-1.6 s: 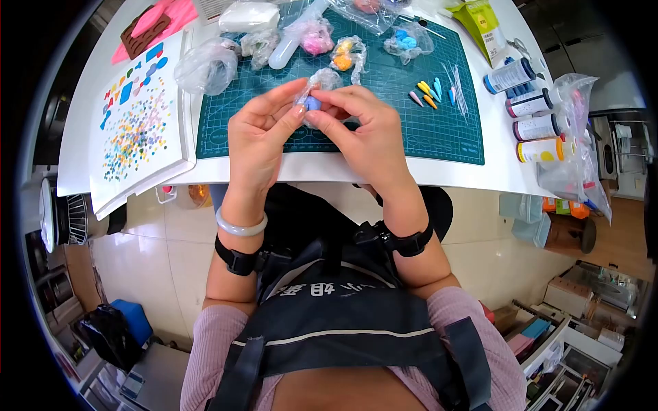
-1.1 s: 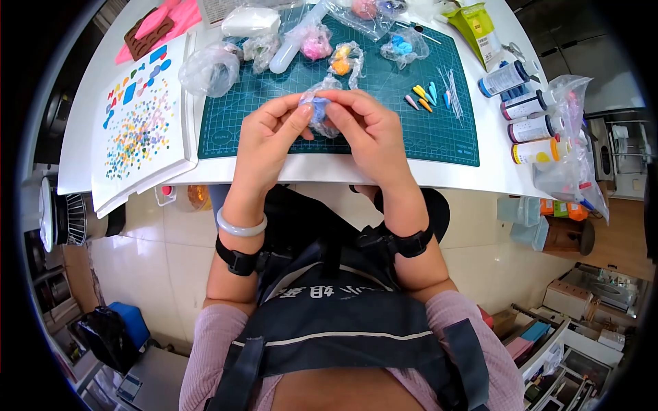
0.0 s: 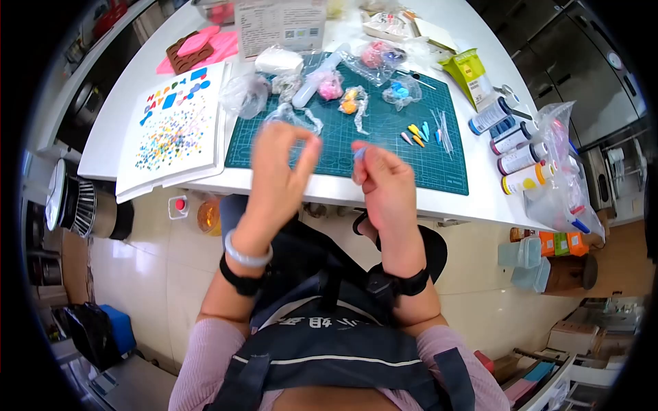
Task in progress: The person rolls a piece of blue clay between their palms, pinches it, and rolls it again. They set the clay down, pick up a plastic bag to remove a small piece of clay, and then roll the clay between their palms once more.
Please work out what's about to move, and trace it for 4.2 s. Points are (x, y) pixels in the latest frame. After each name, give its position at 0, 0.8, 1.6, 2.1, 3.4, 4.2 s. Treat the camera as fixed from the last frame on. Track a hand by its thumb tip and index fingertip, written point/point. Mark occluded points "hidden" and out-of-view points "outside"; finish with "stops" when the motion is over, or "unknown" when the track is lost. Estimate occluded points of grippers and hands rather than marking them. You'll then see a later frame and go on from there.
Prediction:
small piece of blue clay: (359, 153) (335, 225) (330, 242) hidden hidden (344, 262)
left hand: (313, 141)/(304, 128) (336, 220)/(345, 238) (326, 235)/(329, 251) (329, 241)/(335, 248) (340, 256)/(344, 259) (341, 255)/(349, 265)
right hand: (364, 151)/(353, 142) (349, 226)/(342, 213) (335, 249)/(327, 232) (342, 257)/(337, 237) (342, 256)/(330, 242) (338, 263)/(332, 247)

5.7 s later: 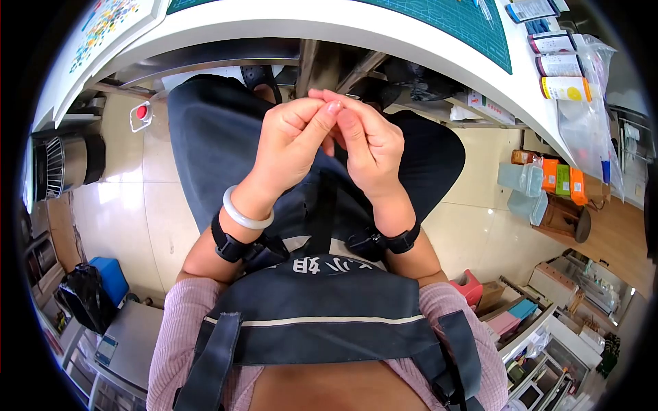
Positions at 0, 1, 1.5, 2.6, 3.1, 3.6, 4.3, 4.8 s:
left hand: (335, 105)/(345, 122) (340, 116)/(347, 119) (308, 88)/(355, 119) (310, 80)/(351, 115) (347, 104)/(365, 117) (326, 119)/(347, 123) (326, 111)/(346, 120) (325, 106)/(341, 119)
right hand: (341, 106)/(327, 94) (352, 111)/(325, 99) (342, 110)/(340, 95) (337, 109)/(336, 95) (372, 96)/(330, 99) (342, 121)/(331, 103) (337, 118)/(336, 105) (333, 127)/(332, 100)

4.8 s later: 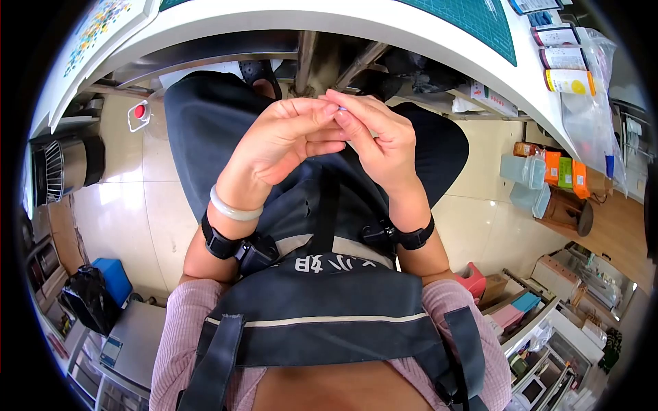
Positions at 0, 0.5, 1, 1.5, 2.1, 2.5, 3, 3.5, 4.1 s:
small piece of blue clay: (341, 109) (344, 108) (348, 107) (389, 108) (348, 119) (315, 92) (268, 57) (289, 67) (312, 78)
left hand: (326, 99)/(343, 112) (328, 100)/(354, 108) (329, 95)/(354, 101) (333, 103)/(363, 115) (328, 111)/(342, 107) (334, 123)/(342, 121) (255, 56)/(275, 46) (232, 58)/(251, 54) (300, 64)/(320, 78)
right hand: (335, 120)/(333, 93) (349, 106)/(345, 95) (347, 112)/(343, 86) (375, 107)/(381, 91) (350, 118)/(348, 99) (349, 127)/(349, 112) outside outside (316, 80)/(305, 57)

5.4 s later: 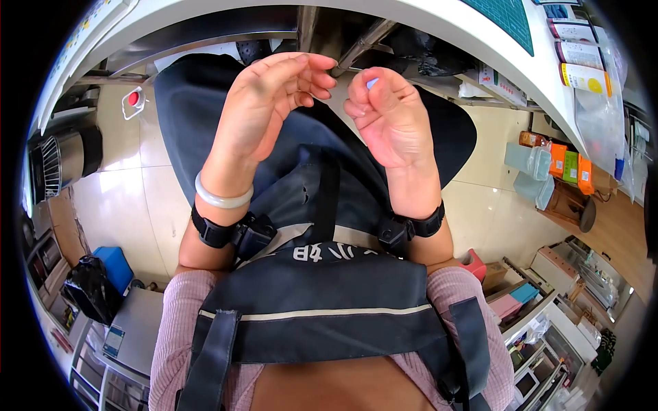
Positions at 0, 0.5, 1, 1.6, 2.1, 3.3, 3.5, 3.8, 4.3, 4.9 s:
small piece of blue clay: (371, 83) (323, 83) (308, 87) (298, 104) (291, 107) (294, 100) (297, 108) (310, 108) (303, 98) (304, 104)
left hand: (299, 54)/(331, 60) (261, 43)/(301, 34) (266, 45)/(303, 43) (251, 45)/(301, 37) (250, 47)/(297, 38) (253, 51)/(293, 44) (255, 52)/(293, 43) unknown
right hand: (380, 76)/(356, 70) (341, 69)/(307, 65) (317, 85)/(295, 73) (299, 113)/(283, 89) (296, 106)/(273, 101) (301, 101)/(277, 84) (299, 109)/(277, 95) (318, 97)/(299, 104) (318, 81)/(289, 81) (319, 93)/(296, 89)

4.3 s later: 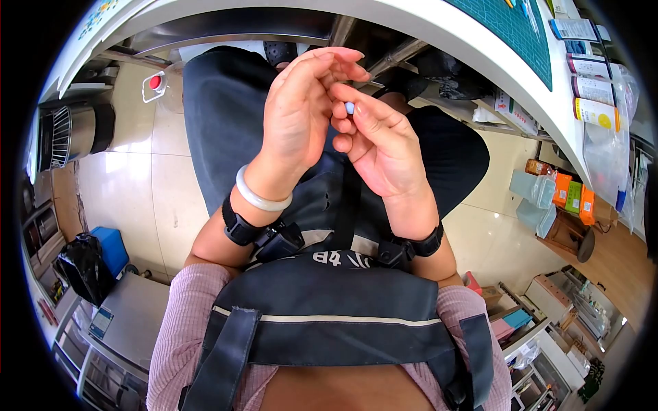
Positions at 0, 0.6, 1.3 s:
small piece of blue clay: (350, 108) (349, 113) (335, 116)
right hand: (366, 94)/(338, 89) (365, 105)/(342, 98) (340, 125)/(324, 94)

